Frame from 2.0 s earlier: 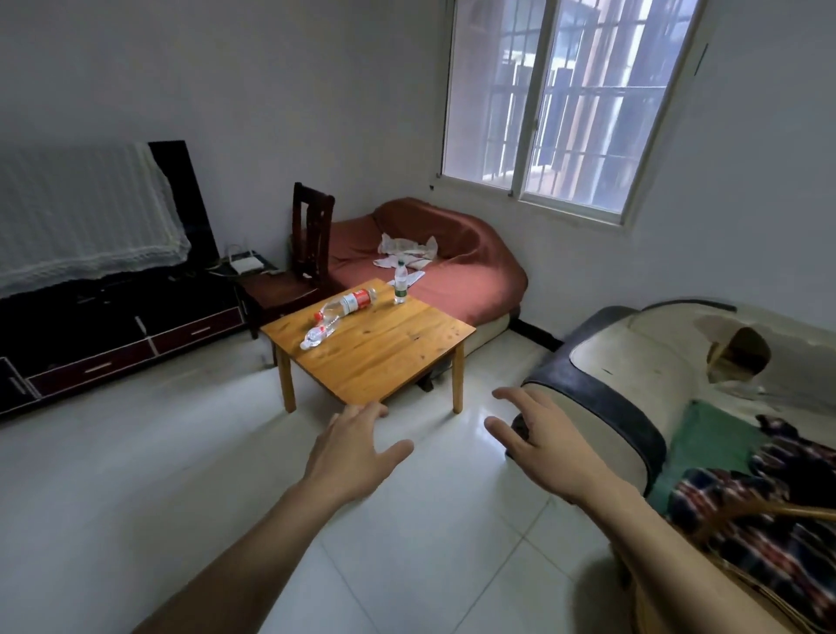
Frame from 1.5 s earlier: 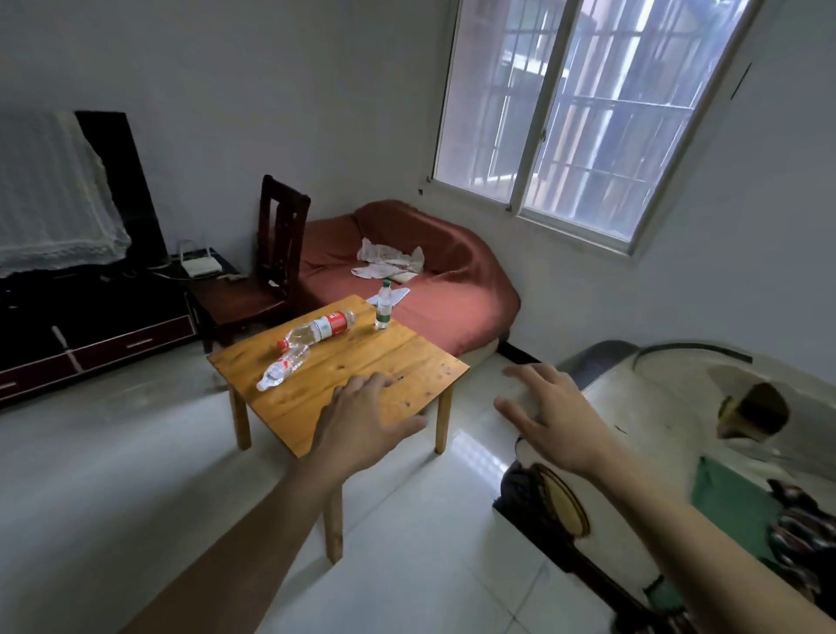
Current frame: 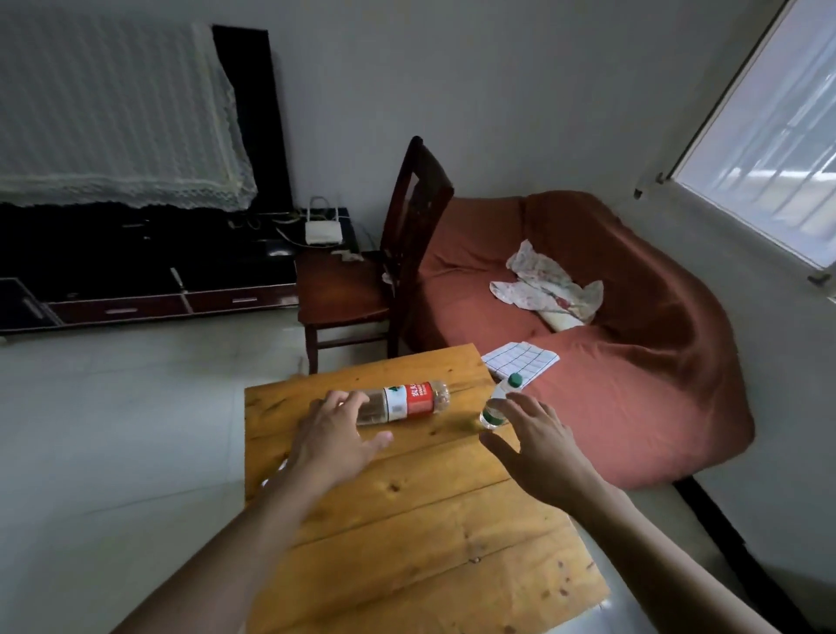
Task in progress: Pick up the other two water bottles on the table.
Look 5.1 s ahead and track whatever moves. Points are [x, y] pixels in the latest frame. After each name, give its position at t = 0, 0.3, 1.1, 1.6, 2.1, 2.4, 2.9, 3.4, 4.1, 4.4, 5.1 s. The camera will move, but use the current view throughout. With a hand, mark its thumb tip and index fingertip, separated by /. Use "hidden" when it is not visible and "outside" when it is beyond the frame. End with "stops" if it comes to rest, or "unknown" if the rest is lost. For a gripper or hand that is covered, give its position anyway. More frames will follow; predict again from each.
small clear water bottle with white cap and red-white label: [281, 468] [281, 468] [281, 468] [281, 468] [318, 459] [324, 444] [334, 446] [352, 436] [367, 440] [412, 430] [455, 416]
left hand: [393, 429]/[370, 396] [388, 431]/[364, 411] [288, 467]/[266, 456] [285, 485]/[274, 465] [287, 495]/[279, 480] [304, 477]/[296, 459] [344, 448]/[335, 430] [359, 441]/[349, 421] [381, 452]/[364, 428] [426, 446]/[410, 417] [466, 430]/[454, 402]
right hand: [480, 430]/[486, 398] [460, 405]/[458, 376] [369, 425]/[368, 401] [356, 452]/[359, 432] [351, 451]/[357, 433] [363, 441]/[365, 420] [395, 420]/[401, 403] [415, 436]/[417, 414] [447, 435]/[449, 419] [486, 427]/[490, 411] [508, 418]/[519, 397]

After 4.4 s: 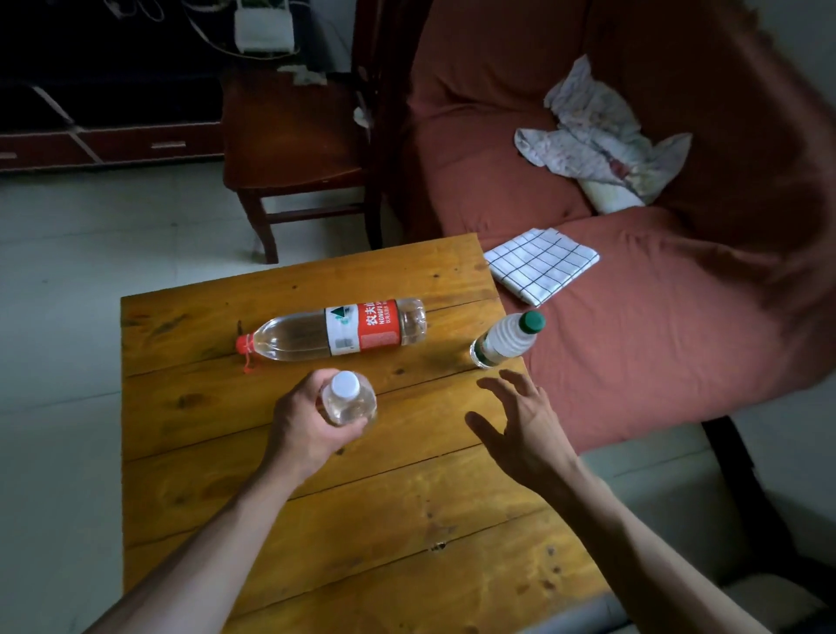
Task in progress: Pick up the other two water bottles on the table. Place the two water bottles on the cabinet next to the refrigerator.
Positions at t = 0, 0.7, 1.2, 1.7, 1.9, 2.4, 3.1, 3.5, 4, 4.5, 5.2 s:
small clear water bottle with white cap and red-white label: [349, 399] [427, 368] [426, 370] [435, 371] [452, 369] [469, 360] hidden hidden hidden hidden hidden
small water bottle with green cap and green label: [504, 340] [504, 340] [504, 338] [516, 353] [533, 358] [640, 348] hidden hidden hidden hidden hidden
left hand: [368, 427]/[344, 380] [439, 394]/[424, 350] [438, 400]/[418, 351] [449, 395]/[422, 356] [468, 397]/[442, 353] [510, 392]/[455, 324] unknown
right hand: [467, 413]/[478, 376] [508, 378]/[532, 340] [496, 347]/[522, 318] [513, 357]/[533, 336] [530, 363]/[554, 337] [647, 375]/[699, 320] unknown

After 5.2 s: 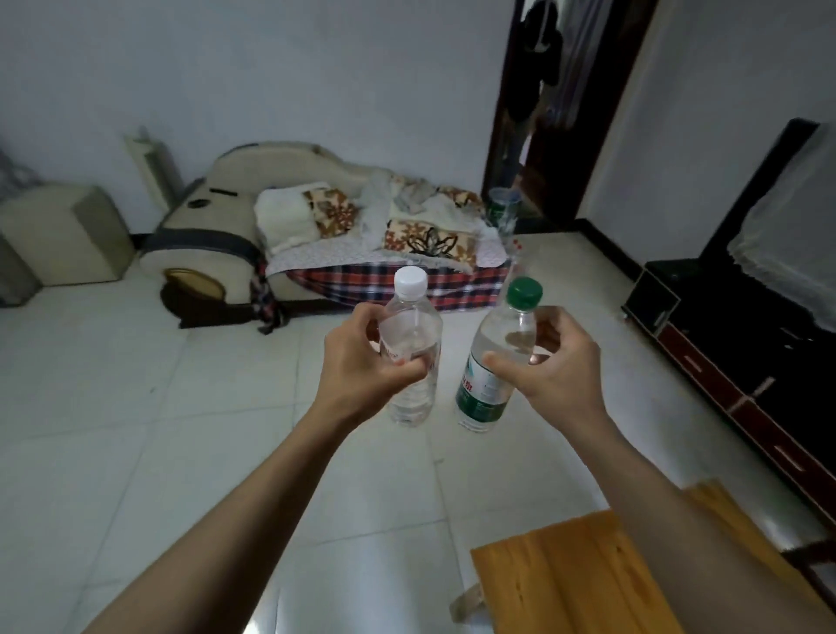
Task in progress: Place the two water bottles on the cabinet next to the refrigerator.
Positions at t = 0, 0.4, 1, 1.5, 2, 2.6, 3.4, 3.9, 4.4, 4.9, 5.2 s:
small clear water bottle with white cap and red-white label: [410, 348] [324, 391] outside outside outside outside outside outside outside outside outside
small water bottle with green cap and green label: [496, 357] [411, 368] [117, 556] [47, 515] [45, 324] outside outside outside outside outside outside
left hand: [425, 362]/[397, 324] [347, 394]/[298, 364] outside outside outside outside outside outside outside outside outside
right hand: [484, 357]/[515, 322] [396, 379]/[409, 328] [91, 583]/[110, 490] [30, 532]/[28, 462] [30, 337]/[29, 288] outside outside outside outside outside outside

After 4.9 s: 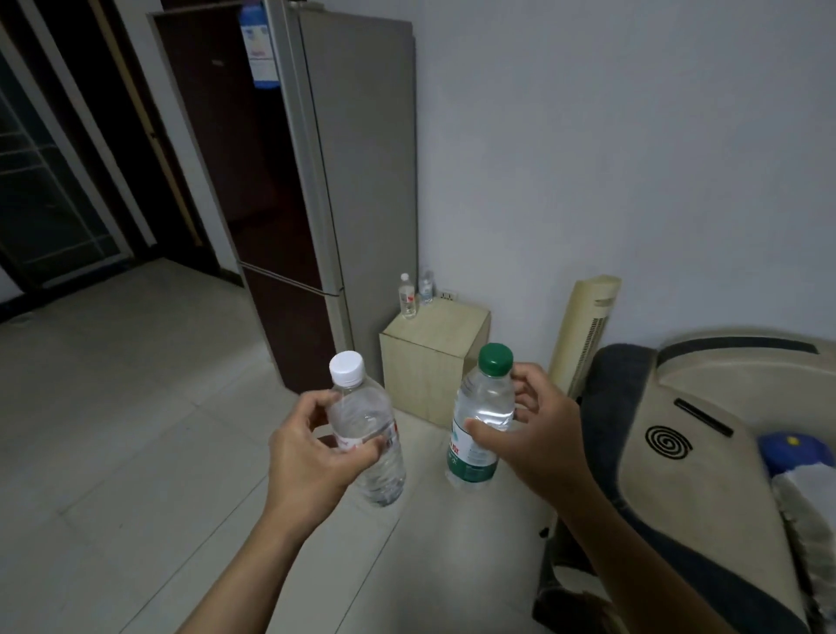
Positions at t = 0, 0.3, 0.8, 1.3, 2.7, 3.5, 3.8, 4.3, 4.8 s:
small clear water bottle with white cap and red-white label: [366, 431] [376, 360] [378, 279] [423, 244] [446, 229] [437, 266] [432, 282] [431, 298] [432, 298]
small water bottle with green cap and green label: [482, 417] [455, 326] [439, 250] [485, 216] [486, 203] [464, 240] [459, 253] [455, 268] [451, 270]
left hand: [382, 448]/[355, 411] [392, 364]/[367, 341] [389, 284]/[369, 262] [432, 248]/[419, 232] [457, 230]/[442, 222] [448, 265]/[432, 260] [443, 282]/[427, 276] [440, 298]/[426, 292] [442, 298]/[427, 292]
right hand: [467, 422]/[492, 379] [453, 338]/[475, 315] [444, 265]/[462, 244] [481, 232]/[498, 218] [483, 217]/[488, 203] [465, 250]/[464, 238] [458, 261]/[459, 251] [455, 276]/[455, 265] [451, 277]/[451, 266]

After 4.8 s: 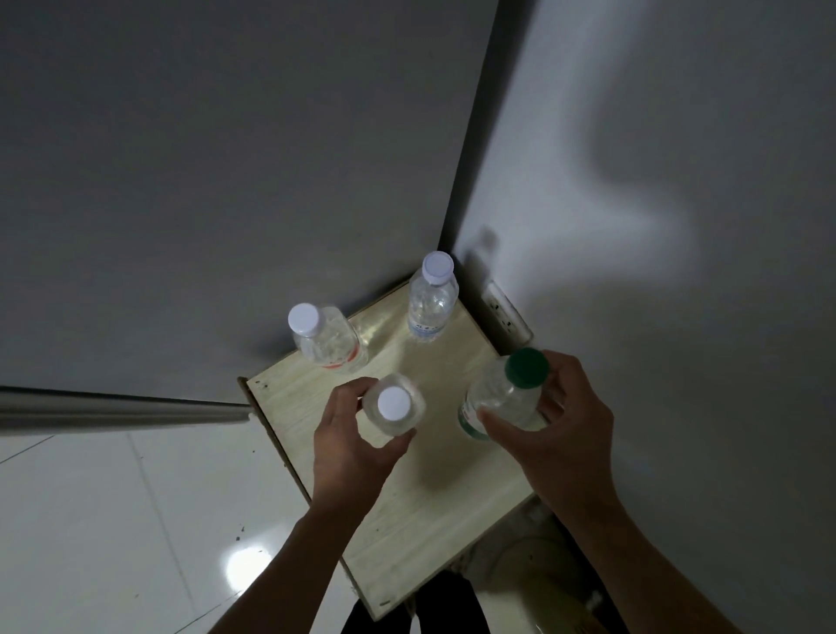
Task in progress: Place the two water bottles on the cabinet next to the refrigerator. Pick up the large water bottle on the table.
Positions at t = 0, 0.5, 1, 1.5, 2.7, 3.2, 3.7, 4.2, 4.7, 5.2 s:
small water bottle with green cap and green label: [500, 395] [479, 367] [478, 373] [483, 382] [502, 588] [502, 588] hidden hidden hidden hidden
right hand: [478, 421]/[519, 364] [458, 387]/[497, 341] [458, 395]/[494, 352] [466, 409]/[494, 363] unknown

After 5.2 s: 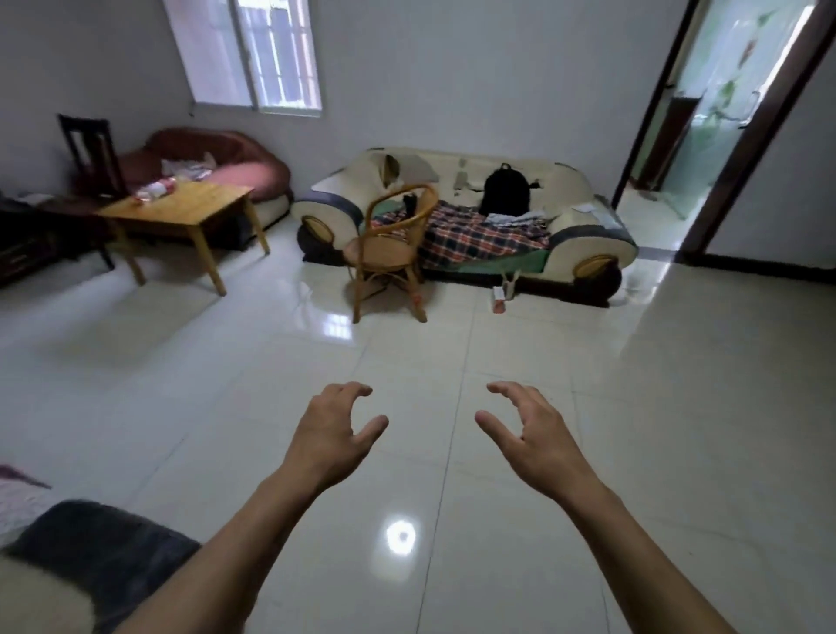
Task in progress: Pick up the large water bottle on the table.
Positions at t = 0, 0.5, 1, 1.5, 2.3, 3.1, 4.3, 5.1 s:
left hand: [383, 416]/[370, 389] [190, 417]/[176, 386] [115, 409]/[101, 385] [202, 315]/[188, 298] [190, 229]/[176, 223] [172, 181]/[161, 179] [110, 151]/[102, 150] [95, 136]/[89, 136]
right hand: [479, 410]/[488, 383] [273, 402]/[291, 363] [201, 376]/[220, 337] [267, 288]/[279, 267] [237, 215]/[243, 201] [211, 166]/[216, 160] [140, 140]/[143, 137] [121, 129]/[124, 126]

